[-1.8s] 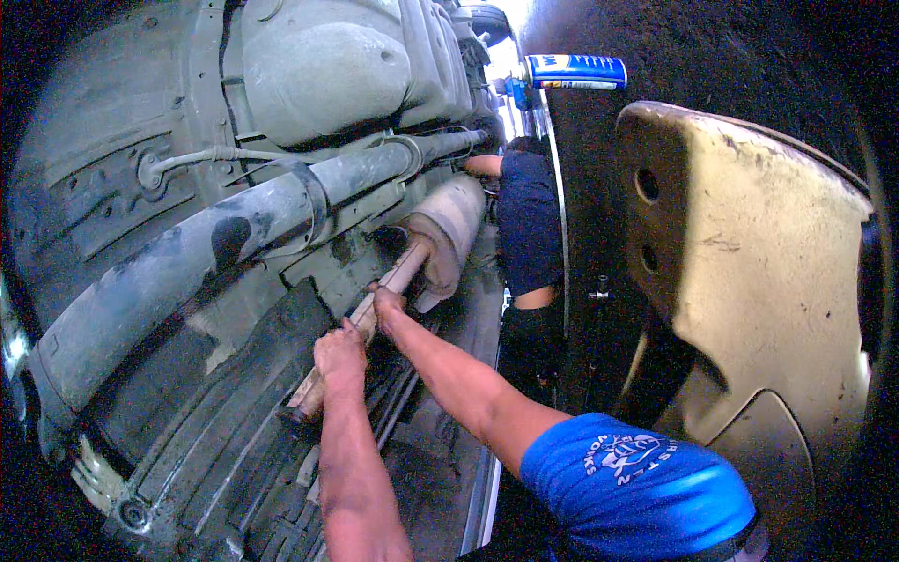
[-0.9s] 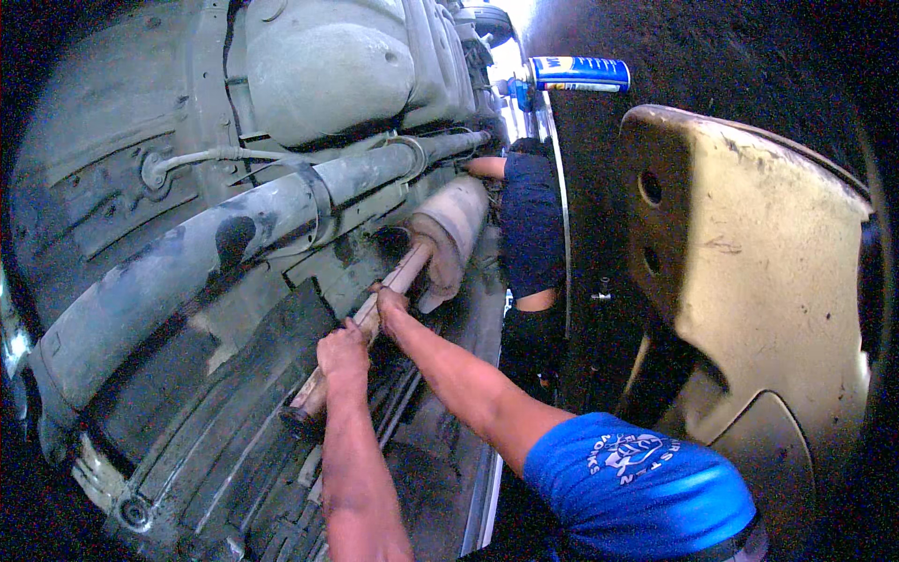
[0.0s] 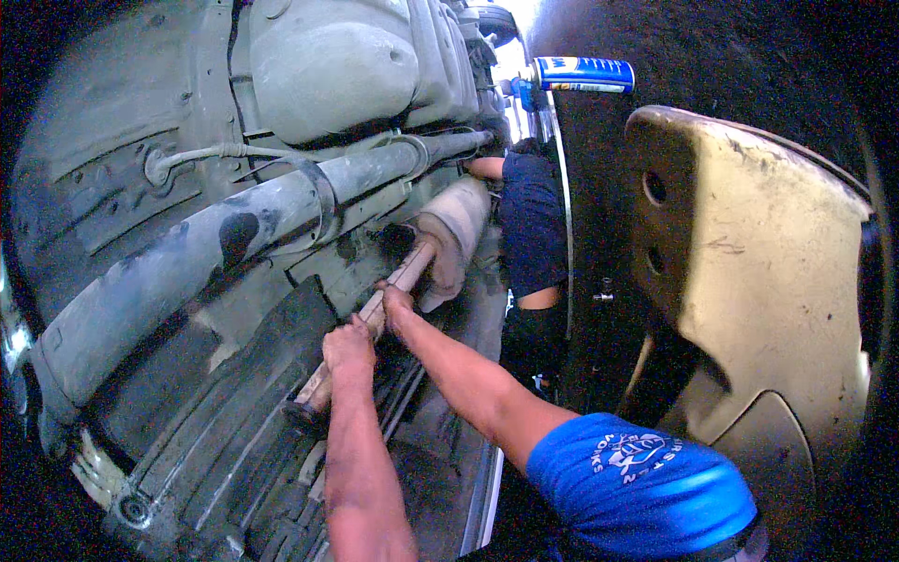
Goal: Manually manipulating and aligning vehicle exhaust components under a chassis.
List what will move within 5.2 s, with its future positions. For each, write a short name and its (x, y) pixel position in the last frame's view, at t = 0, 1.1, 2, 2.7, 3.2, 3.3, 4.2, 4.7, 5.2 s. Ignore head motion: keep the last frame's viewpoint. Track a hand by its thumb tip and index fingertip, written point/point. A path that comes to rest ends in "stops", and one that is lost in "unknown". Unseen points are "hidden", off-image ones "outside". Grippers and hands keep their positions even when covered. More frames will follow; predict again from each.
exhaust pipe with muffler: (424, 251) (433, 244) (438, 241) (438, 241) (422, 253) (446, 236) (413, 256) (432, 242) (435, 242)

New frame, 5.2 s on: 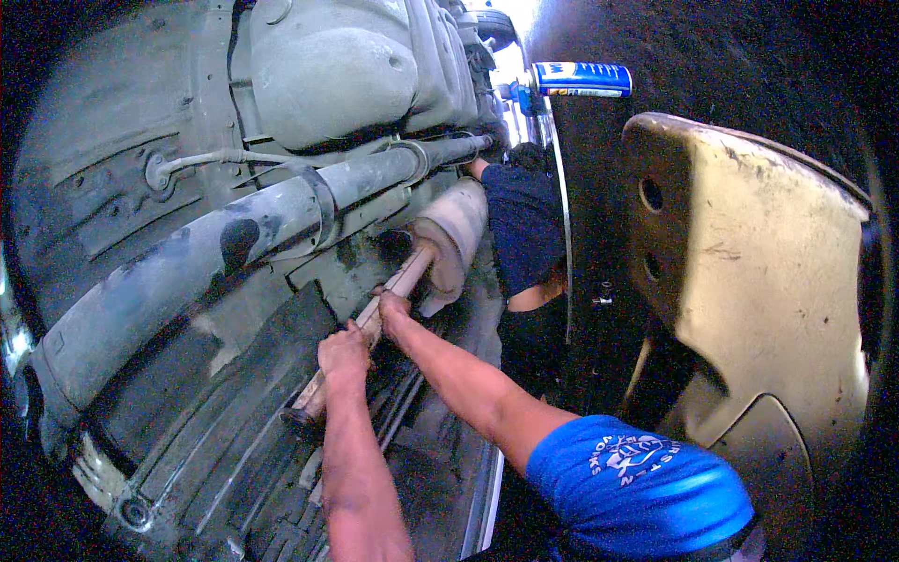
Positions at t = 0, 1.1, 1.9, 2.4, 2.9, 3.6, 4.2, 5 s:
left hand: (354, 339)/(348, 325) (355, 332)/(347, 321) (352, 335)/(343, 319) (349, 332)/(342, 309) (352, 335)/(346, 321) (357, 347)/(348, 331) (370, 356)/(350, 319) (364, 354)/(354, 332)

